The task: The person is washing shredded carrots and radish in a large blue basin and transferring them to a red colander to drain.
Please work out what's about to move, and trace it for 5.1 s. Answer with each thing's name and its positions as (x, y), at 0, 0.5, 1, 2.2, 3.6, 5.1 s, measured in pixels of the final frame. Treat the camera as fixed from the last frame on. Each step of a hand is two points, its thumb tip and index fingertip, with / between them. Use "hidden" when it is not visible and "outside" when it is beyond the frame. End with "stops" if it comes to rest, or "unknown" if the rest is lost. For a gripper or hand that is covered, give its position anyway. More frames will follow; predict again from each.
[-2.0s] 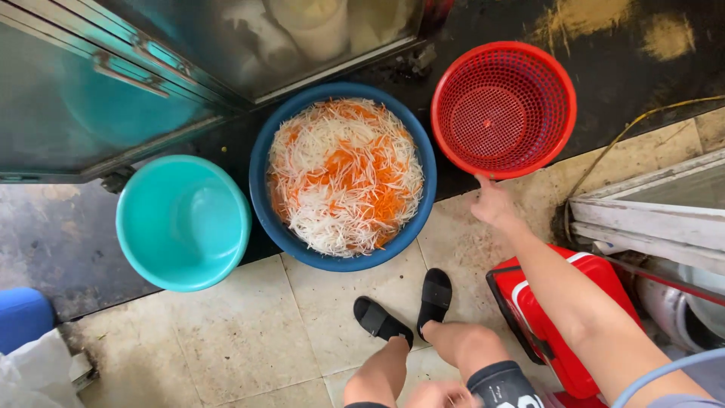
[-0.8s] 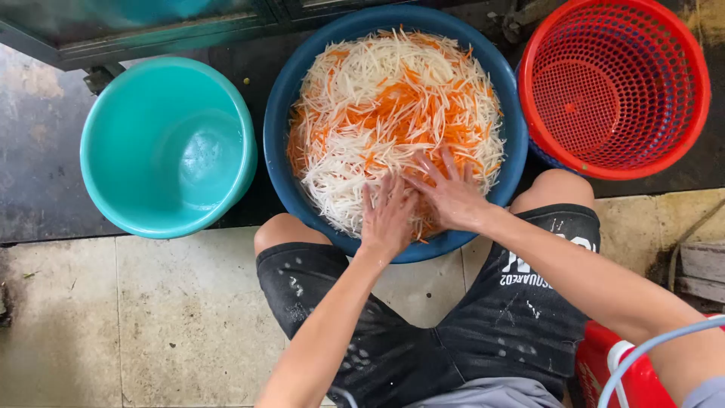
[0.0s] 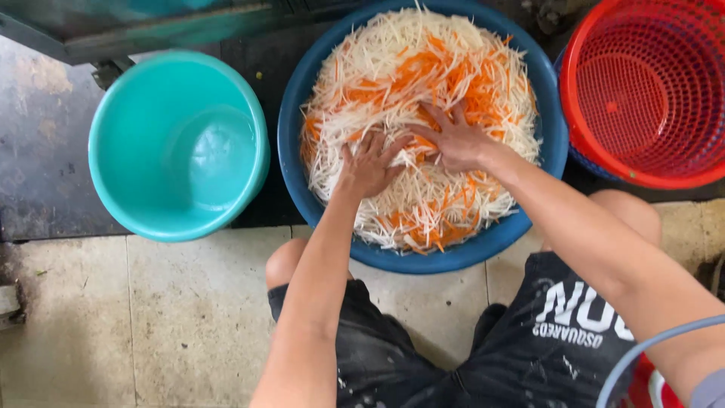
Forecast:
left hand: (404, 172)/(407, 140) (423, 256)/(414, 219) (422, 204)/(416, 182) (428, 248)/(411, 203) (437, 250)/(408, 201) (412, 240)/(394, 199)
right hand: (429, 167)/(406, 130) (450, 238)/(421, 217) (451, 201)/(432, 180) (454, 227)/(434, 205) (443, 240)/(426, 210) (473, 219)/(464, 179)

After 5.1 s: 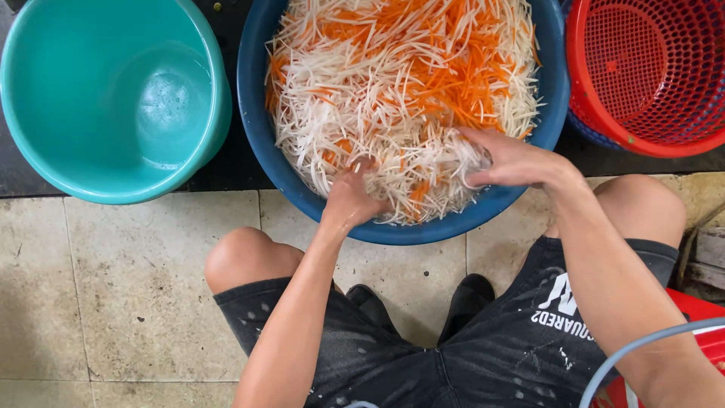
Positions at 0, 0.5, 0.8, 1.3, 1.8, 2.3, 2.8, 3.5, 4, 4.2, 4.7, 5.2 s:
handful of shredded carrot and radish: (417, 168) (412, 164) (416, 141) (449, 46) (450, 22) (462, 15) outside (637, 58) (631, 58) stops
left hand: (393, 204)/(374, 158) (429, 199)/(420, 165) (436, 184)/(427, 145) (467, 102)/(459, 51) (477, 81)/(455, 11) (487, 82)/(472, 18) outside (678, 13)/outside (427, 120)/(415, 116) (388, 150)/(363, 121) (395, 192)/(384, 170) (389, 195)/(368, 177)
right hand: (461, 182)/(453, 137) (416, 186)/(422, 139) (428, 168)/(423, 116) (460, 71)/(441, 23) (467, 46)/(441, 0) (475, 43)/(454, 11) outside (653, 46)/(686, 16) (651, 64)/(659, 40) (527, 90)/(522, 60) (437, 190)/(410, 168) (444, 192)/(434, 166)

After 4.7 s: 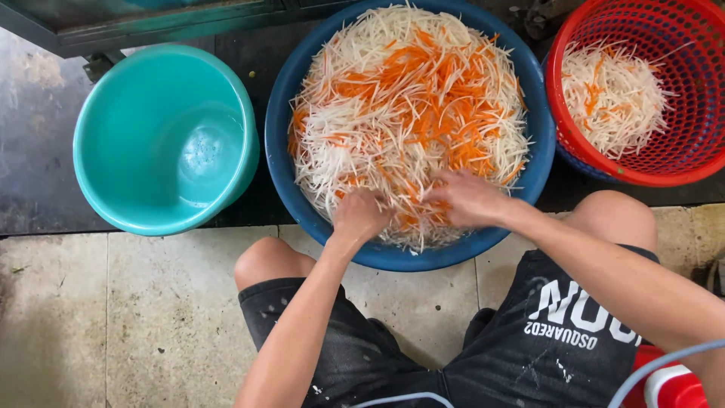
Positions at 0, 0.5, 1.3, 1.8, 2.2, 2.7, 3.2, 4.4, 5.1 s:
handful of shredded carrot and radish: hidden hidden (414, 143) (402, 180) (418, 200) (417, 158) (420, 183) (425, 145) (434, 92)
left hand: (402, 220)/(392, 202) (397, 224)/(379, 210) (416, 185)/(411, 156) (396, 198)/(377, 192) (410, 211)/(371, 199) (415, 179)/(407, 157) (394, 180)/(386, 168) (440, 172)/(431, 132) (442, 97)/(438, 51)
right hand: (442, 219)/(415, 199) (448, 221)/(438, 198) (442, 177)/(433, 142) (422, 201)/(416, 156) (440, 217)/(438, 180) (442, 189)/(433, 149) (453, 174)/(450, 148) (439, 151)/(427, 122) (447, 64)/(430, 67)

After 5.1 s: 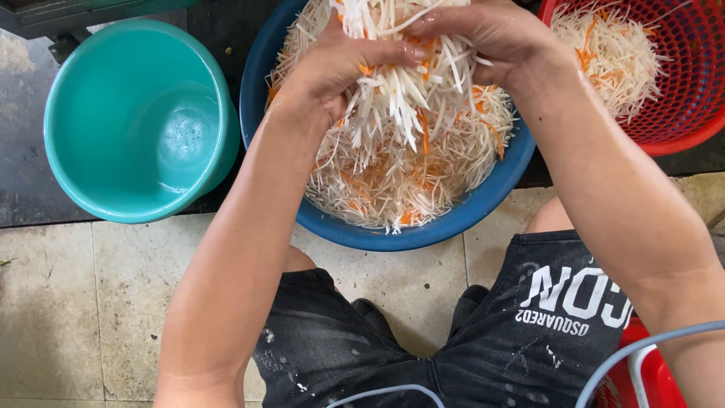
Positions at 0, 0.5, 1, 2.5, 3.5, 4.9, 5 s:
handful of shredded carrot and radish: (402, 57) (435, 46) (708, 21) (605, 58) stops
left hand: (412, 62)/(408, 12) (459, 39)/outside outside (385, 165)/(363, 125) (394, 197)/(376, 183) (394, 197)/(366, 173) (392, 172)/(379, 157)
right hand: (419, 26)/(401, 31) (462, 3)/(442, 9) outside (390, 154)/(386, 109) (416, 203)/(404, 173) (395, 185)/(393, 164) (391, 165)/(395, 156)

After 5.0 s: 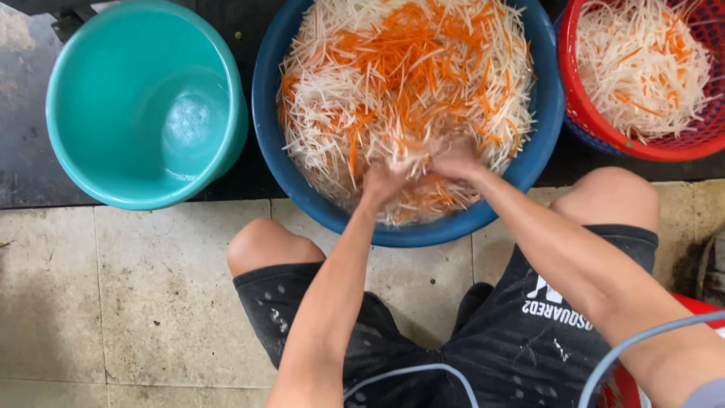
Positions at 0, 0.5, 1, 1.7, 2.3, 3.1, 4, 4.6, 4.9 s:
handful of shredded carrot and radish: hidden (410, 116) (408, 180) (426, 158) (413, 63) (421, 30) (406, 42) (431, 56) (546, 2)
left hand: (417, 172)/(402, 155) (409, 125)/(394, 112) (412, 214)/(391, 190) (431, 175)/(418, 146) (414, 73)/(382, 14) (449, 57)/(462, 14) (417, 53)/(383, 19) (449, 61)/(418, 21) (600, 1)/outside
right hand: (416, 164)/(419, 154) (438, 135)/(431, 97) (441, 206)/(423, 189) (427, 162)/(413, 153) (431, 41)/(420, 42) (447, 45)/(424, 50) (414, 29)/(395, 33) (445, 42)/(422, 50) outside

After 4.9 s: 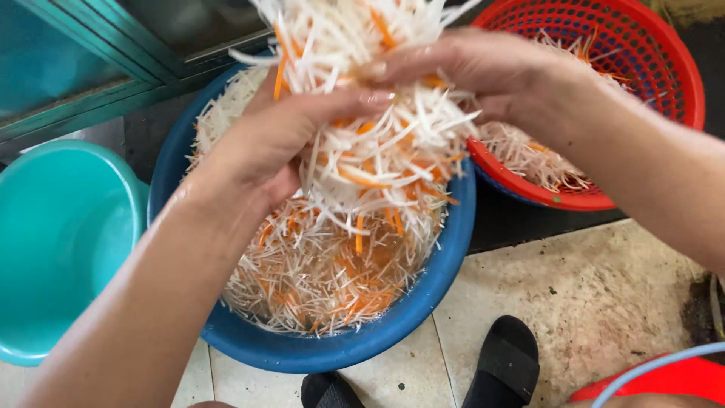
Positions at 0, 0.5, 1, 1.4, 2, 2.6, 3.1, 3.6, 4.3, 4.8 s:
handful of shredded carrot and radish: (368, 102) (601, 71) (558, 107) (532, 117) stops
handful of shredded carrot and radish: hidden hidden hidden hidden hidden hidden hidden (320, 278) (286, 208) (304, 248)
left hand: (382, 107)/(367, 40) (611, 68)/(607, 37) (552, 145)/(533, 93) (534, 136)/(526, 101) (275, 248)/(255, 223) (252, 234)/(240, 201) (273, 276)/(270, 233) (243, 288)/(227, 290) (290, 253)/(247, 212) (251, 278)/(260, 260)
right hand: (381, 71)/(364, 77) (593, 66)/(576, 65) (566, 89)/(564, 58) (612, 110)/(603, 100) (321, 199)/(309, 150) (277, 223)/(262, 192) (379, 239)/(388, 179) (370, 226)/(377, 168) (305, 248)/(308, 177) (348, 242)/(352, 197)

